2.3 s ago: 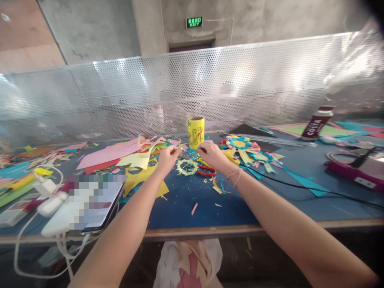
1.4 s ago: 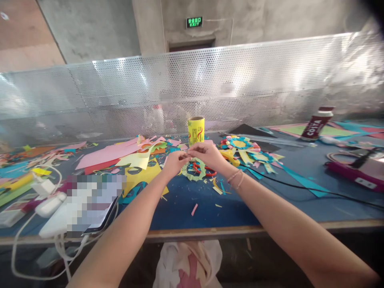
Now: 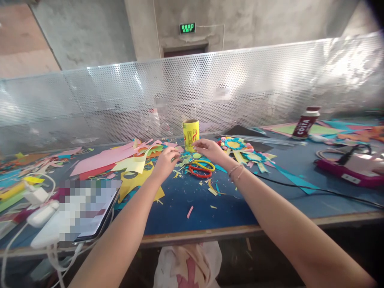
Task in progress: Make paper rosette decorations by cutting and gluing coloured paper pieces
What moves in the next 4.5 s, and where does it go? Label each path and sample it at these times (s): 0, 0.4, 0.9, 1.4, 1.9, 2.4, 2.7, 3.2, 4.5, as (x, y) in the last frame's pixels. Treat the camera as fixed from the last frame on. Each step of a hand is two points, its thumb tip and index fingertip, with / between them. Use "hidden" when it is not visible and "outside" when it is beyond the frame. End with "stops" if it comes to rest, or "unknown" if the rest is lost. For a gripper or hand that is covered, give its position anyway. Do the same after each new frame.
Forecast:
light green paper ring: (187, 158) (187, 163) (189, 164) stops
left hand: (179, 158)/(181, 158) (181, 159)/(183, 161) (183, 160)/(186, 162) (183, 160)/(187, 162) (183, 159)/(186, 161) (184, 160)/(187, 161) (186, 160)/(188, 162) (187, 160)/(189, 161) (183, 157)/(183, 157)
right hand: (194, 149)/(192, 147) (191, 156)/(186, 156) (191, 161)/(186, 163) (192, 165)/(191, 168) (191, 163)/(190, 166) (189, 167)/(188, 166) (190, 167)/(190, 165) (192, 167)/(190, 165) (192, 154)/(191, 153)

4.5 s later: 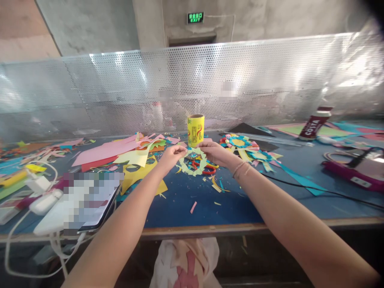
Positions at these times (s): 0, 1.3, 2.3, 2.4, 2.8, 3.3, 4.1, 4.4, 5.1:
light green paper ring: (193, 162) (196, 157) (200, 155) (202, 155) (201, 160) (202, 162) (199, 171) stops
left hand: (188, 152)/(187, 152) (189, 154)/(190, 154) (188, 154)/(190, 157) (188, 154)/(191, 158) (189, 157)/(193, 160) (189, 157)/(193, 160) (184, 159)/(189, 158) (185, 156)/(188, 154) (190, 151)/(186, 148)
right hand: (197, 150)/(196, 148) (199, 143)/(200, 145) (205, 136)/(206, 138) (202, 138)/(202, 139) (194, 149)/(190, 148) (196, 148)/(191, 150) (196, 150)/(196, 155) (197, 148)/(193, 150) (194, 150)/(192, 153)

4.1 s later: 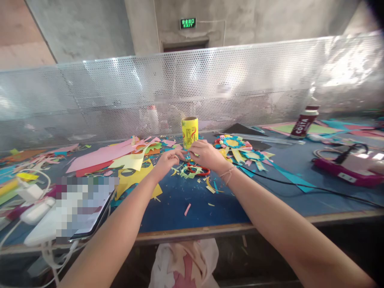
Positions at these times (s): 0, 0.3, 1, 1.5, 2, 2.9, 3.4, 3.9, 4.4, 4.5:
light green paper ring: (190, 171) (190, 171) (190, 171) (190, 171) (190, 171) (190, 171) (190, 171) (189, 168) (189, 161) (189, 160)
left hand: (178, 161)/(183, 161) (179, 159)/(181, 156) (183, 153)/(179, 150) (184, 154)/(178, 154) (184, 153)/(178, 153) (183, 152)/(175, 151) (182, 152)/(179, 150) (193, 174)/(196, 166) (187, 166)/(188, 159) (187, 166)/(187, 157)
right hand: (190, 152)/(190, 157) (190, 150)/(186, 152) (187, 152)/(185, 156) (185, 151)/(190, 158) (185, 150)/(189, 157) (187, 149)/(192, 155) (188, 148)/(188, 152) (192, 146)/(191, 142) (191, 149)/(194, 145) (190, 153)/(193, 149)

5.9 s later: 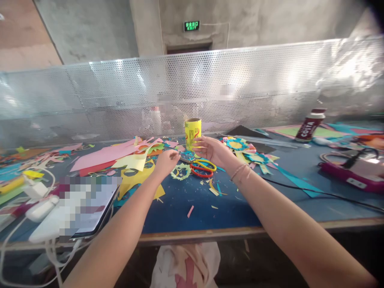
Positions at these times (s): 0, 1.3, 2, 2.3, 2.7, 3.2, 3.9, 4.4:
left hand: (180, 157)/(180, 155) (174, 148)/(173, 150) (156, 152)/(152, 156) (158, 144)/(158, 150) (190, 162)/(189, 157) (184, 154)/(183, 159) (175, 148)/(175, 156) (181, 152)/(181, 152)
right hand: (201, 138)/(196, 140) (197, 150)/(192, 145) (198, 149)/(196, 149) (196, 150)/(196, 148) (189, 158)/(190, 152) (188, 159)/(187, 153) (190, 153)/(186, 148) (193, 150)/(187, 147)

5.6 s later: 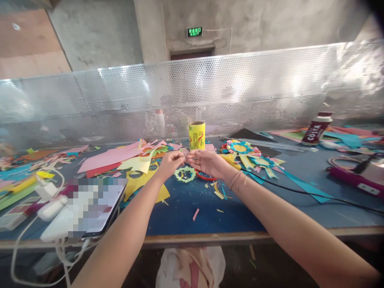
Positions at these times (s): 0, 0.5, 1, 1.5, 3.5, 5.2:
light green paper ring: (185, 174) (185, 174) (185, 174) (185, 174) (184, 167) (184, 184)
yellow paper with circular holes: (143, 182) (143, 182) (143, 182) (143, 182) (143, 182) (150, 194)
left hand: (185, 158)/(184, 163) (181, 159)/(182, 163) (167, 157)/(170, 159) (172, 163)/(172, 163) (186, 157)/(185, 158) (144, 246)/(160, 217)
right hand: (196, 154)/(191, 153) (196, 153)/(190, 153) (198, 151)/(194, 151) (191, 169)/(193, 167) (190, 163)/(189, 158) (209, 169)/(209, 167)

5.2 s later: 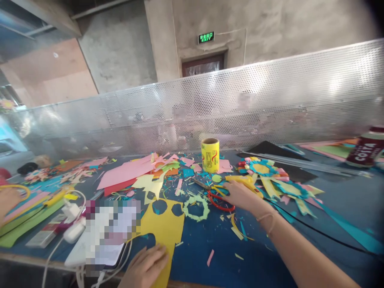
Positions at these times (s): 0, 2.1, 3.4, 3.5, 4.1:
red and yellow scissors: (216, 194) (213, 194) (235, 171) (237, 172) (236, 166)
yellow paper with circular holes: (161, 230) (176, 174) stops
pale yellow paper sheet: (149, 184) (153, 179) (200, 194) (200, 194) (190, 183)
left hand: (155, 283)/(171, 253) (155, 173)/(152, 171) (190, 198)/(202, 182) (191, 197)/(202, 183) (184, 181)/(184, 180)
right hand: (225, 194)/(225, 190) (225, 200)/(224, 198) (215, 176)/(226, 181) (215, 176)/(227, 180) (214, 176)/(223, 174)

